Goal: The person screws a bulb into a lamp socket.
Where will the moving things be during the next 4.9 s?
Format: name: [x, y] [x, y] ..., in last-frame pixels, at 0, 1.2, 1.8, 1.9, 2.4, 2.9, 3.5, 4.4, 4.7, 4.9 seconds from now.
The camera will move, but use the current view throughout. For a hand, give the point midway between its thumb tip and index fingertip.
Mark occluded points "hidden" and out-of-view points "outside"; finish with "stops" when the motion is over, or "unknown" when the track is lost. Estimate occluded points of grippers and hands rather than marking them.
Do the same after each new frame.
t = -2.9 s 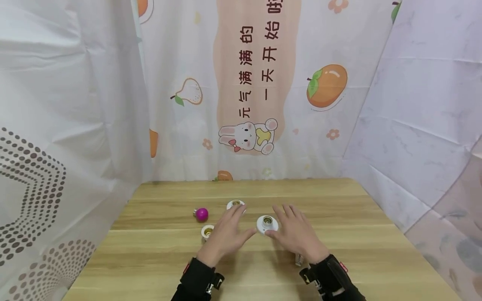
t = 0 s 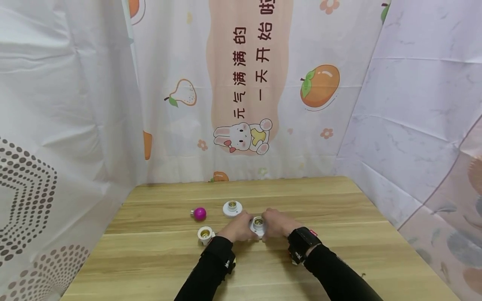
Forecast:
white plug-in lamp socket: [258, 226] [249, 222] [248, 221] [248, 220] [243, 216] [241, 214] stops
left hand: [262, 234] [250, 227] [250, 223] [250, 221] [245, 215] [242, 211] [242, 207] stops
right hand: [268, 236] [257, 230] [255, 227] [254, 227] [249, 226] [246, 228] [246, 226] [279, 209] [289, 216] [293, 223]

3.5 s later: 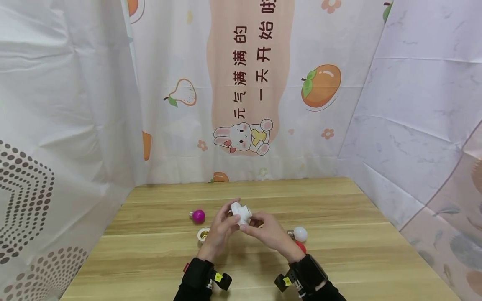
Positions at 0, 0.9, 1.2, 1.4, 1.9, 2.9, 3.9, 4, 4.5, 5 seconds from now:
white light bulb: [299, 234] [299, 234] [299, 234] [299, 234] [297, 234] [295, 225] [274, 207] [272, 207] [266, 210] [264, 212]
right hand: [247, 228] [280, 211] [290, 217] [295, 224] [303, 233] [298, 229] [278, 210] [276, 210] [269, 212] [266, 214]

